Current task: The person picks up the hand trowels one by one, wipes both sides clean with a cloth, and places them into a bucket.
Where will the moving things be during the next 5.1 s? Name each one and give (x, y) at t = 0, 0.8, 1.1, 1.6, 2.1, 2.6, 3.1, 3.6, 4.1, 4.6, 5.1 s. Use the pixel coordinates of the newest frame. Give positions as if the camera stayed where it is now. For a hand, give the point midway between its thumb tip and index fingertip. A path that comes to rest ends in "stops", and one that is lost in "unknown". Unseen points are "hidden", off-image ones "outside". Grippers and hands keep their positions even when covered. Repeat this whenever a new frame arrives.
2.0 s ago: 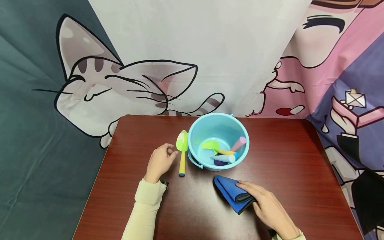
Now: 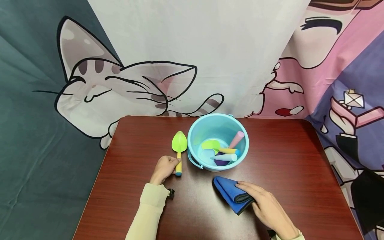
green pointed trowel with yellow handle: (179, 152) (174, 167) (175, 174) (179, 183) (192, 188) (193, 193) (194, 192) (198, 190) (196, 189) (200, 190) (196, 192)
folded blue cloth with black trim: (234, 195) (231, 194) (231, 195) (231, 194) (224, 195) (216, 194) (216, 194) (221, 192) (229, 189) (221, 190) (217, 193)
left hand: (179, 162) (170, 180) (168, 187) (167, 194) (177, 198) (186, 196) (189, 195) (187, 194) (183, 194) (188, 194) (191, 194)
right hand: (247, 194) (245, 194) (245, 194) (244, 194) (238, 196) (227, 197) (222, 201) (229, 195) (242, 189) (238, 191) (221, 199)

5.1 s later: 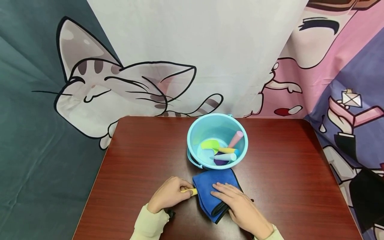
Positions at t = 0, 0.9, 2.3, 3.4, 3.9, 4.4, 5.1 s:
green pointed trowel with yellow handle: (196, 191) (197, 191) (197, 191) (199, 188) (201, 189) (196, 190) (186, 186)
folded blue cloth with black trim: (217, 193) (229, 187) (216, 191) (225, 189) (223, 189) (216, 194) (233, 192)
left hand: (191, 194) (183, 194) (195, 194) (190, 191) (192, 192) (195, 192) (173, 190)
right hand: (221, 198) (242, 185) (230, 191) (237, 191) (238, 193) (228, 198) (246, 193)

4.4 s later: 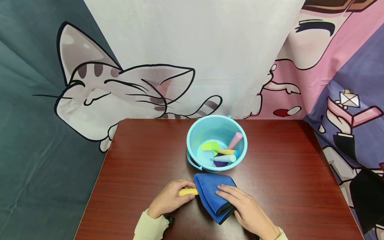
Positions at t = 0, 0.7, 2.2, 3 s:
green pointed trowel with yellow handle: (196, 191) (185, 187) (198, 144) hidden
folded blue cloth with black trim: (216, 195) (233, 193) (259, 148) (265, 158)
left hand: (195, 193) (172, 192) (189, 144) (198, 149)
right hand: (227, 200) (246, 194) (270, 150) (262, 168)

